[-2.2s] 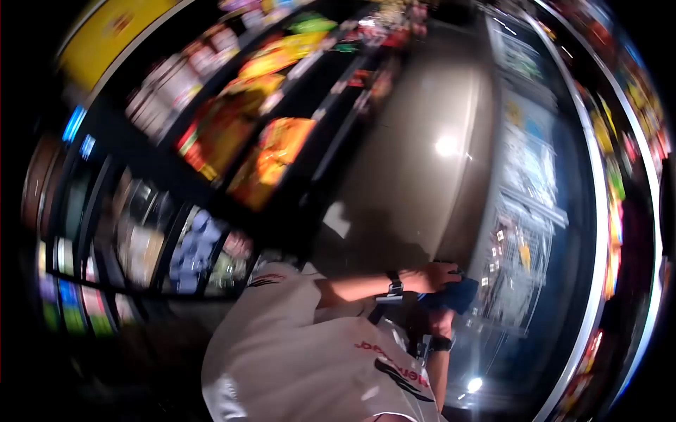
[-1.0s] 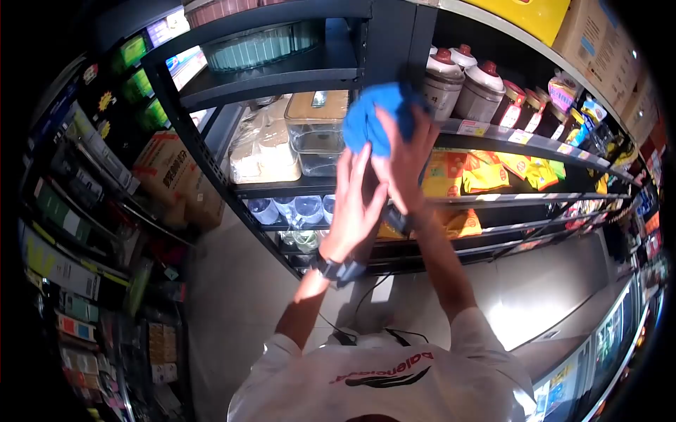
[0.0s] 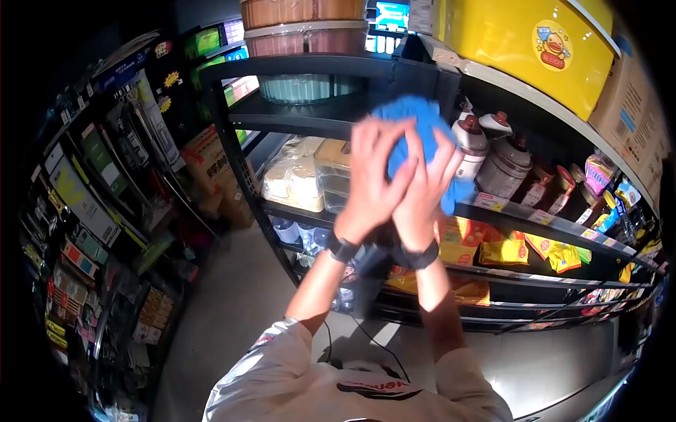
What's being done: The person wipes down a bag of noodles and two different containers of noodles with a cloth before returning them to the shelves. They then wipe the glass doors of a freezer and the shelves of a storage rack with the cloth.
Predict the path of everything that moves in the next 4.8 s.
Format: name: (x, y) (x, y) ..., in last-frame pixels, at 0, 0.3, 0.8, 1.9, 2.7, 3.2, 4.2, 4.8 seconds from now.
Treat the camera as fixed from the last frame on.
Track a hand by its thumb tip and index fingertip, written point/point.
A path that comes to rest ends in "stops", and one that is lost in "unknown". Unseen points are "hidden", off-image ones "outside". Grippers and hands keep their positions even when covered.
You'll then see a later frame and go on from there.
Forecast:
blue cleaning cloth: (418, 142) (407, 130) (328, 76) (200, 105) (247, 222) (315, 220) (316, 230) (285, 223)
left hand: (416, 165)/(408, 122) (429, 184)/(424, 128) (343, 117)/(316, 62) (183, 120)/(182, 92) (252, 239)/(242, 216) (236, 213)/(236, 194) (257, 210)/(252, 193) (255, 209)/(261, 207)
right hand: (399, 155)/(407, 124) (391, 149)/(413, 120) (316, 88)/(306, 55) (193, 107)/(179, 90) (245, 231)/(244, 219) (315, 232)/(325, 208) (316, 240)/(321, 221) (286, 235)/(286, 213)

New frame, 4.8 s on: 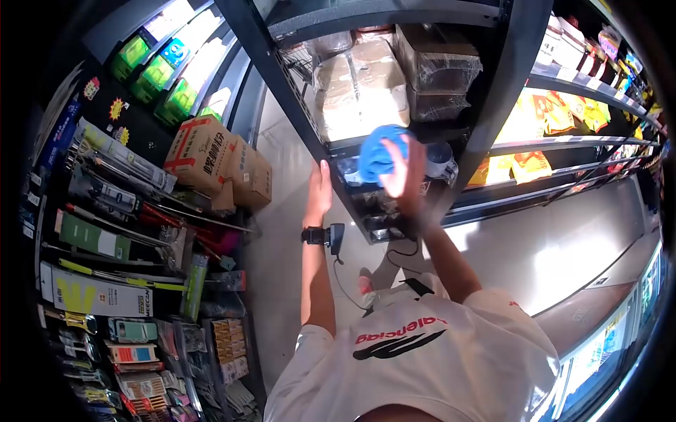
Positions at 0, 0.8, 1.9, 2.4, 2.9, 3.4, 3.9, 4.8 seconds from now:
blue cleaning cloth: (384, 154) (418, 146) (493, 120) (509, 100) (566, 141) (573, 99) (553, 99) (613, 106)
left hand: (321, 161)/(317, 159) (371, 195)/(368, 193) (404, 221)/(406, 214) (425, 228)/(428, 222) (482, 217)/(486, 211) (551, 110)/(550, 82) (523, 90)/(511, 65) (520, 94)/(512, 69)
right hand: (388, 169)/(385, 141) (417, 157)/(430, 131) (499, 128)/(518, 101) (509, 110)/(529, 84) (567, 131)/(570, 117) (571, 107)/(583, 80) (553, 109)/(558, 71) (620, 110)/(623, 96)

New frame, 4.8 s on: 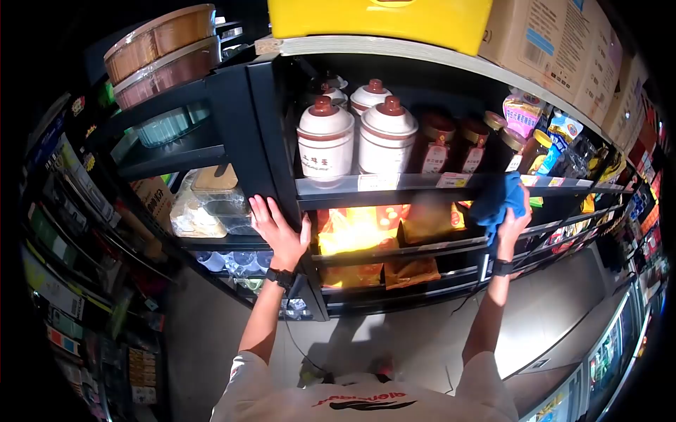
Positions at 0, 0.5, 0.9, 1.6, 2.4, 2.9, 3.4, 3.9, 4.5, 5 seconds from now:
blue cleaning cloth: (499, 202) (285, 224) (369, 214) (557, 195) (584, 187) (588, 190) (563, 232) (550, 233) (489, 253) (403, 271)
left hand: (304, 215)/(268, 197) (293, 213)/(276, 196) (307, 216)/(271, 197) (327, 204)/(285, 197) (333, 203)/(290, 198) (318, 200)/(283, 201) (331, 203)/(287, 200) (339, 203)/(289, 200) (316, 209)/(285, 200) (309, 215)/(276, 200)
right hand: (511, 204)/(518, 184) (293, 239)/(293, 193) (374, 225)/(384, 187) (566, 193)/(571, 184) (590, 183)/(593, 186) (595, 187)/(597, 193) (571, 224)/(566, 221) (559, 226)/(557, 229) (494, 254)/(504, 239) (405, 279)/(407, 259)

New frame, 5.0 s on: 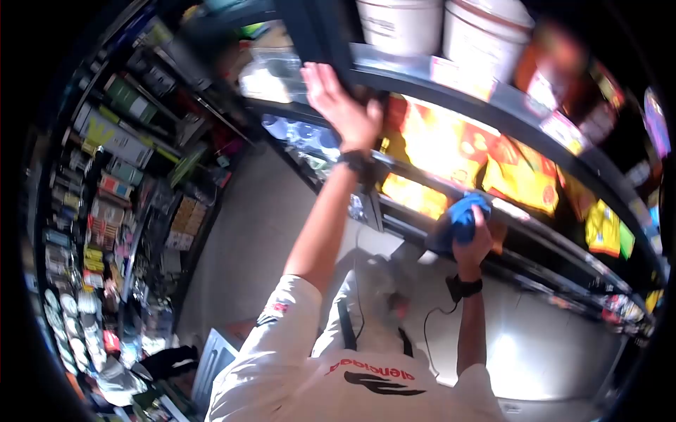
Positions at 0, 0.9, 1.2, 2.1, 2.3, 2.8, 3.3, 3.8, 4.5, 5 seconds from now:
blue cleaning cloth: (462, 219) (335, 186) (339, 186) (406, 207) (390, 197) (386, 197) (532, 253) (549, 261) (355, 186) (363, 185)
left hand: (370, 97)/(322, 63) (236, 209)/(242, 202) (213, 209)/(220, 206) (245, 221)/(254, 220) (257, 213)/(266, 212) (336, 121)/(271, 79) (359, 99)/(310, 67) (360, 103)/(313, 70) (359, 106)/(317, 74) (364, 106)/(325, 75)
right hand: (460, 230)/(473, 208) (341, 185)/(347, 162) (344, 188)/(346, 164) (413, 214)/(421, 188) (397, 203)/(408, 181) (389, 203)/(391, 178) (536, 259)/(552, 247) (550, 260)/(567, 259) (372, 199)/(377, 181) (378, 201)/(382, 182)

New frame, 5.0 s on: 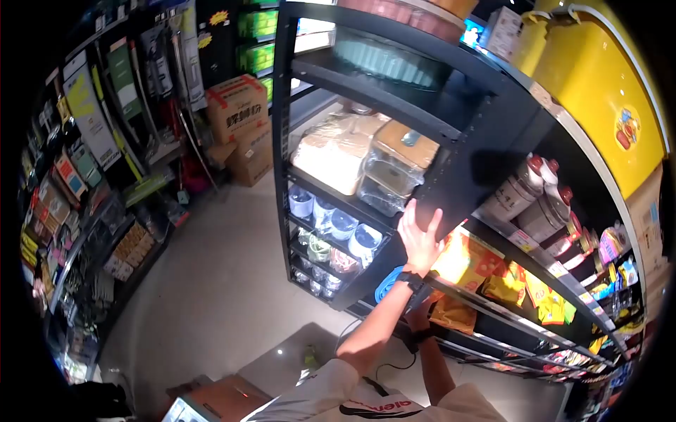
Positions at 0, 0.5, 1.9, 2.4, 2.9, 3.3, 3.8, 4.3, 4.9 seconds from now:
blue cleaning cloth: (391, 285) (464, 316) (537, 348) (520, 337) (491, 329) (417, 295) (431, 300) (379, 278) (527, 340)
right hand: (402, 299)/(411, 285) (459, 322)/(474, 310) (543, 348)/(556, 343) (522, 341)/(533, 332) (485, 331)/(499, 319) (411, 298)/(420, 284) (423, 306)/(435, 290) (396, 289)/(407, 274) (522, 346)/(536, 335)

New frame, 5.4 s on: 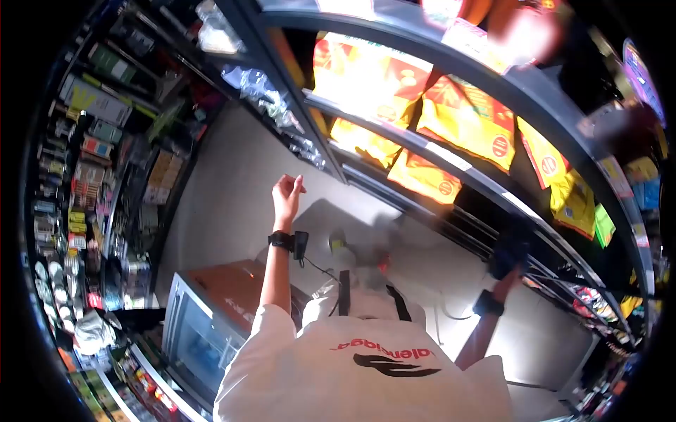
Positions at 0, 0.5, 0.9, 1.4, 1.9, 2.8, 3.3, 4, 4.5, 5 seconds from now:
blue cleaning cloth: (511, 251) (387, 237) (321, 197) (321, 154) (331, 153) (363, 168) (415, 197) (448, 215) (323, 150) (382, 180)
left hand: (299, 177)/(299, 185) (351, 208)/(354, 210) (317, 194)/(331, 194) (321, 149)/(324, 150) (333, 147)/(330, 152) (371, 166)/(365, 164) (423, 194)/(418, 197) (460, 216)/(445, 213) (332, 149)/(326, 152) (392, 177)/(384, 179)
right hand: (519, 261)/(522, 253) (403, 218)/(395, 220) (324, 200)/(328, 197) (348, 198)/(350, 190) (364, 241)/(364, 237) (435, 203)/(421, 199) (433, 186)/(425, 186) (481, 230)/(485, 218) (473, 233)/(484, 220) (485, 230)/(481, 222)

